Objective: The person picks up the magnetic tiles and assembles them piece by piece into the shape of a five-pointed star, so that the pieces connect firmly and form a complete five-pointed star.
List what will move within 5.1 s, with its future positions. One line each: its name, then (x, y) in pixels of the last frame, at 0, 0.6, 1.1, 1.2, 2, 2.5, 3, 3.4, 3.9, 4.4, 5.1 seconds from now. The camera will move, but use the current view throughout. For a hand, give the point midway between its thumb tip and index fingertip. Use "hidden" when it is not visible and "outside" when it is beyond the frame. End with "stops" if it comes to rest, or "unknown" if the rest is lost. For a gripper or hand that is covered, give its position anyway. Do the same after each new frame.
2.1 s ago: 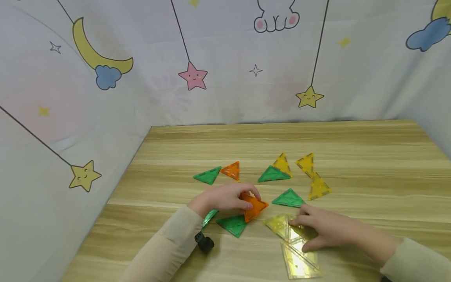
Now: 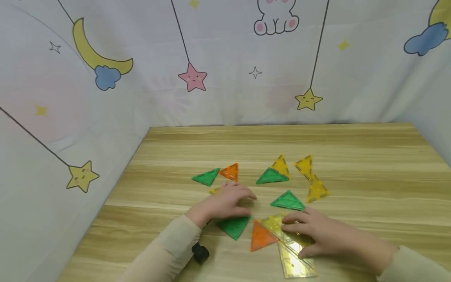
orange triangle tile: (230, 172) (231, 172) (232, 170) (232, 170) (233, 168) (233, 167) (235, 166) (234, 166) (242, 189) (248, 220) (250, 234)
joined yellow triangle tiles: (290, 233) (296, 236) stops
left hand: (249, 204) (230, 171) (234, 170) (233, 169) (235, 169) (234, 166) (233, 160) (231, 157) (241, 179) (248, 206) (251, 220)
right hand: (284, 240) (292, 243) (295, 245) (294, 245) (295, 245) (295, 245) (293, 240) (293, 237) (293, 236) stops

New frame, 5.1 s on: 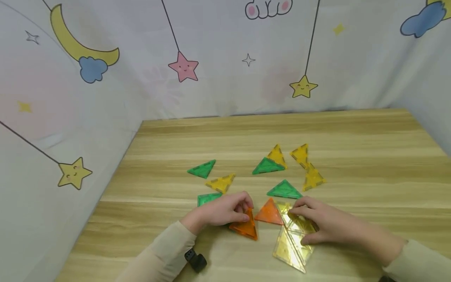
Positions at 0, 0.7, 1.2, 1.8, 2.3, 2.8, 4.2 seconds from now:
orange triangle tile: (246, 226) (249, 234) (239, 230) (230, 223) (237, 225) (257, 229) (260, 230)
joined yellow triangle tiles: (296, 225) (295, 224) (291, 216) (294, 215) (299, 237) (300, 231) (290, 223)
yellow right-triangle tile: (286, 251) (286, 251) (278, 257) (259, 256) (246, 256) stops
left hand: (247, 212) (252, 219) (242, 215) (234, 209) (239, 208) (257, 214) (259, 216)
right hand: (288, 224) (282, 239) (275, 244) (252, 251) (268, 223) (280, 222) (283, 217)

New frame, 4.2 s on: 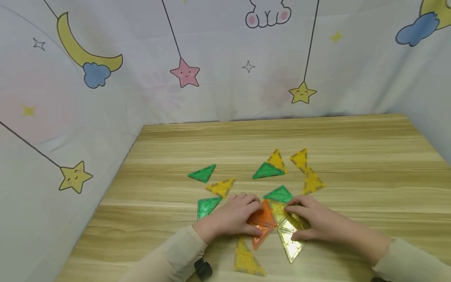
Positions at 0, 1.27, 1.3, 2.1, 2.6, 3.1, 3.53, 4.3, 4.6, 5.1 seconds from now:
yellow right-triangle tile: (312, 183) (312, 183) (312, 183) (314, 182) (315, 182) (316, 180) (315, 178) (317, 166) (308, 161) (308, 161)
green triangle tile: (280, 194) (280, 194) (279, 194) (283, 188) stops
left hand: (259, 220) (265, 219) (265, 219) (267, 219) (260, 191) (268, 174) (282, 164) (291, 168) stops
right hand: (283, 221) (278, 186) (277, 187) (283, 182) (303, 182) (306, 179) (306, 175) (310, 164) (305, 159) (298, 162)

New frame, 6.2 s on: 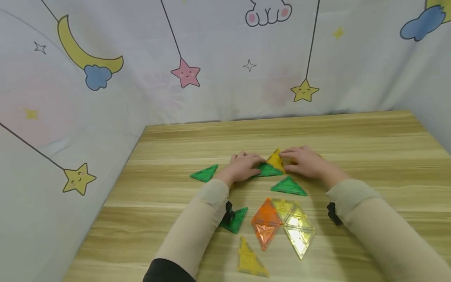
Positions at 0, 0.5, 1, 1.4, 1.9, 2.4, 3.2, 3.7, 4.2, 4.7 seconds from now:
yellow right-triangle tile: (276, 160) (271, 162) (275, 159) (275, 161) (261, 168) (257, 171) (249, 169) (245, 166) (245, 161) (252, 160)
green triangle tile: (269, 170) (263, 170) (256, 168) (240, 160) (245, 154) (246, 154) (257, 151) (263, 158) (267, 158) (264, 160)
left hand: (260, 165) (258, 169) (247, 166) (232, 159) (236, 154) (239, 155) (245, 169) (242, 165) (242, 159) (248, 159)
right hand: (277, 160) (267, 164) (272, 161) (274, 161) (261, 168) (256, 165) (264, 155) (262, 155) (264, 158) (258, 161)

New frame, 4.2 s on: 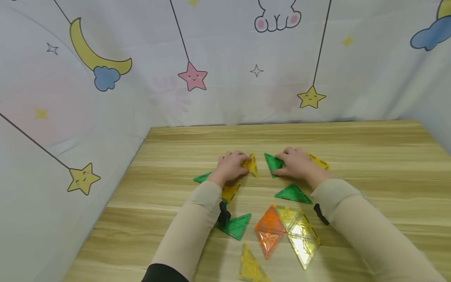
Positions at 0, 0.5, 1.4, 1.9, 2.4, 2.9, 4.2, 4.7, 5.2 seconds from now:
yellow right-triangle tile: (230, 192) (230, 192) (230, 192) (228, 192) (230, 191) (233, 180) stops
green triangle tile: (293, 194) (293, 194) (293, 194) (291, 193) (285, 191) (278, 191) (277, 190) (259, 195) (259, 196)
green triangle tile: (237, 226) (237, 226) (237, 226) (237, 226) (237, 226) (241, 223) (243, 196) stops
left hand: (247, 164) (253, 164) (237, 173) (223, 189) (224, 191) (231, 210) (239, 200) (236, 197) (237, 195)
right hand: (269, 164) (263, 166) (275, 177) (285, 194) (282, 189) (274, 191) (268, 189) (249, 194) (249, 194)

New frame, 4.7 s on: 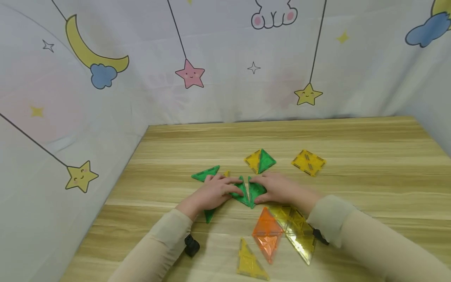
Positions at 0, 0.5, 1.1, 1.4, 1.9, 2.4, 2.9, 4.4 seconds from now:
yellow right-triangle tile: (249, 262) (249, 262) (249, 262) (249, 262) (249, 263) (235, 235) (233, 229) (222, 221)
yellow right-triangle tile: (227, 174) (227, 174) (221, 183) (218, 187) (219, 186) (218, 188) (216, 192) (239, 190)
green triangle tile: (256, 190) (256, 192) (258, 194) (268, 191) (272, 190) stops
green triangle tile: (241, 193) (243, 193) (247, 192) (257, 189) (260, 185) (260, 185) (260, 185) hidden
green triangle tile: (209, 215) (209, 215) (211, 205) (207, 207) (208, 207) (207, 207) (204, 209) hidden
left hand: (234, 194) (235, 192) (217, 186) (214, 189) (216, 194) (213, 197) (209, 198) (216, 210)
right hand: (247, 190) (247, 191) (247, 194) (256, 190) (238, 233) (227, 222) (220, 198) (238, 188)

